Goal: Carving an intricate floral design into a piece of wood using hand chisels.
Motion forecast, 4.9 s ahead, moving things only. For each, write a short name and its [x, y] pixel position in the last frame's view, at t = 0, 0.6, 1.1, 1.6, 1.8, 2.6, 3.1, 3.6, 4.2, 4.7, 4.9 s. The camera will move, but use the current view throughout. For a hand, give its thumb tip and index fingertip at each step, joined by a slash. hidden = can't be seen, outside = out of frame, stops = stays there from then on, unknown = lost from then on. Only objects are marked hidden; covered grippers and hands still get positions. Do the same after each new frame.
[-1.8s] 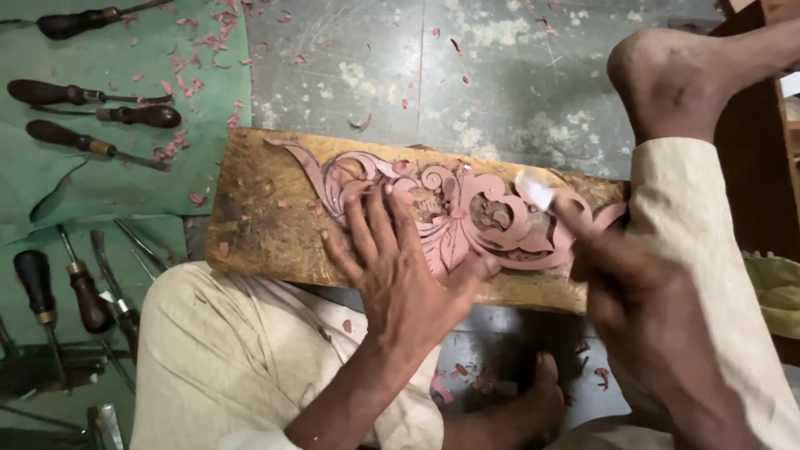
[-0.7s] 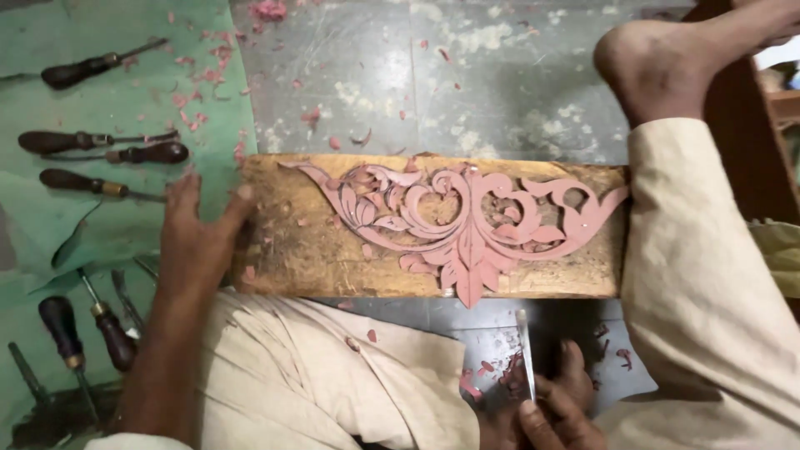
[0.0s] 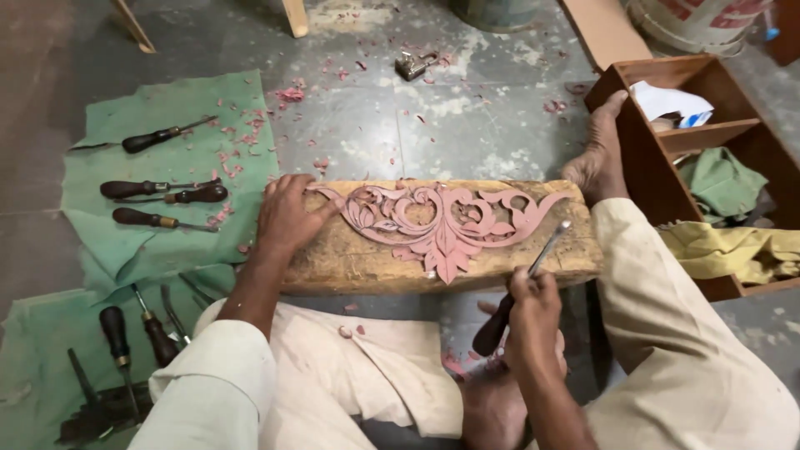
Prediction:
dark-handled carving chisel: [518, 290] [556, 222] [504, 328] [460, 299] [465, 321] [463, 314] [455, 308] [464, 326] [466, 321] [468, 330] [465, 316]
wooden block with pink floral carving: [425, 235] [433, 195] [433, 185] [435, 191] stops
left hand: [341, 204]/[311, 178] [362, 231]/[317, 209] [458, 259]/[411, 173] [470, 263]/[411, 172] [472, 268]/[412, 176] [469, 252]/[410, 175] [463, 238]/[410, 172] [471, 266]/[411, 174] [470, 250]/[409, 175] stops
right hand: [518, 274]/[514, 271] [559, 209]/[552, 206] [495, 345]/[491, 336] [458, 308]/[467, 288] [460, 340]/[469, 313] [457, 310]/[466, 289] [452, 296]/[458, 268] [455, 333]/[462, 307] [460, 323]/[468, 296] [459, 339]/[469, 310] [459, 316]/[467, 288]

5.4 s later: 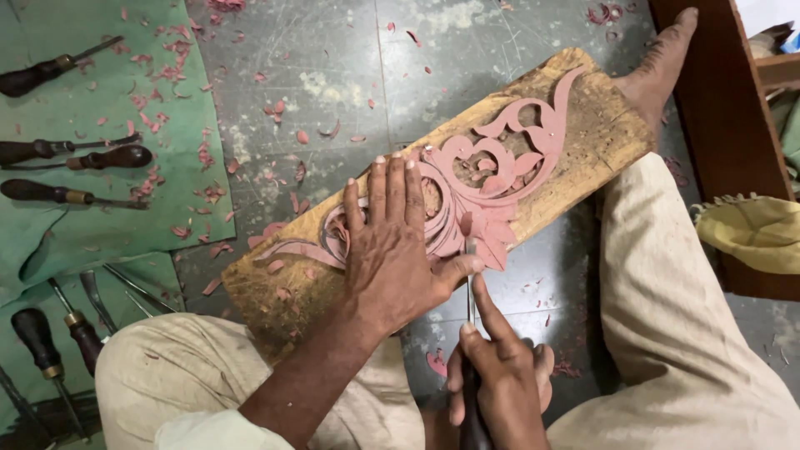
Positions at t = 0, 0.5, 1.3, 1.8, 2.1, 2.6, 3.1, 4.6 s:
dark-handled carving chisel: [471, 340] [479, 353] [488, 351] [478, 347] [461, 337] [452, 335] [466, 351] [455, 339]
left hand: [481, 263]/[405, 164] [485, 293]/[403, 162] [490, 300]/[403, 162] [482, 283]/[403, 161] [473, 268]/[402, 162] [467, 253]/[403, 163] [475, 290]/[408, 160] [470, 264]/[402, 163]
right hand: [467, 326]/[471, 280] [470, 360]/[477, 305] [487, 368]/[488, 310] [474, 360]/[475, 312] [459, 335]/[467, 289] [455, 325]/[458, 273] [459, 357]/[467, 312] [454, 329]/[461, 278]

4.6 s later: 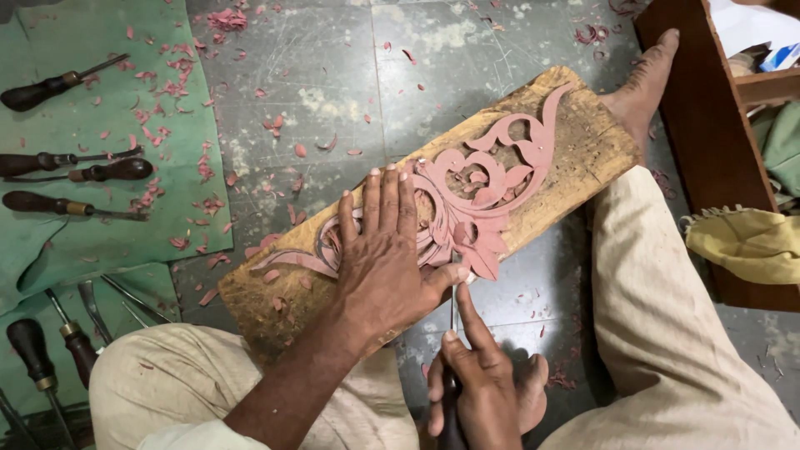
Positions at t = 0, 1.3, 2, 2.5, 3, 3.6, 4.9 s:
dark-handled carving chisel: [451, 347] [454, 350] [455, 345] [470, 361] [462, 348] [453, 352] [437, 339]
left hand: [465, 272]/[398, 173] [470, 280]/[397, 171] [466, 273]/[397, 171] [474, 281]/[398, 172] [473, 287]/[393, 172] [464, 278]/[398, 170] [425, 240]/[399, 171]
right hand: [449, 337]/[457, 287] [447, 333]/[460, 290] [451, 329]/[463, 286] [461, 362]/[479, 311] [460, 345]/[464, 304] [450, 348]/[458, 297] [445, 319]/[462, 265]

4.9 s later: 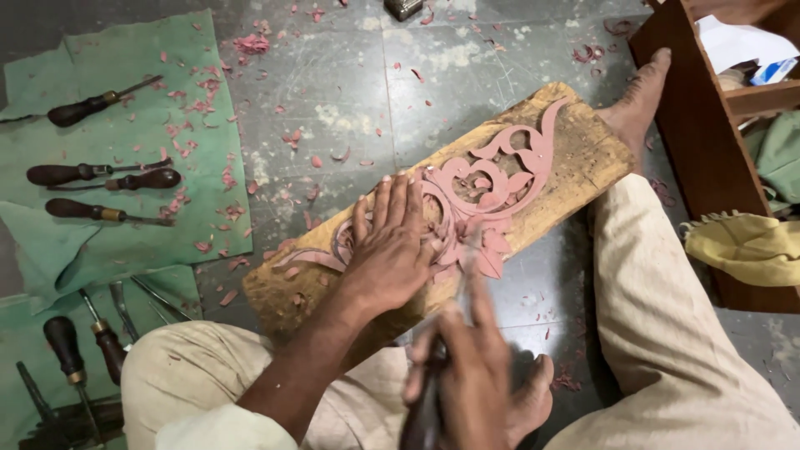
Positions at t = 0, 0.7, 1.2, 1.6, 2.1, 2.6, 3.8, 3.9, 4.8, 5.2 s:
dark-handled carving chisel: [445, 331] [458, 344] [459, 345] [452, 334] [500, 340] [462, 342] [472, 344] [470, 341] [449, 332] [439, 335]
left hand: [433, 242]/[410, 178] [468, 279]/[407, 176] [468, 280]/[408, 173] [460, 261]/[407, 177] [461, 241]/[405, 170] [472, 288]/[403, 163] [470, 297]/[404, 168] [469, 295]/[405, 164] [452, 272]/[409, 160] [452, 267]/[407, 163]
right hand: [452, 311]/[468, 264] [457, 331]/[466, 291] [454, 337]/[468, 300] [451, 319]/[461, 275] [499, 339]/[522, 289] [458, 337]/[469, 298] [462, 362]/[470, 311] [466, 361]/[471, 317] [446, 322]/[459, 289] [436, 315]/[454, 274]

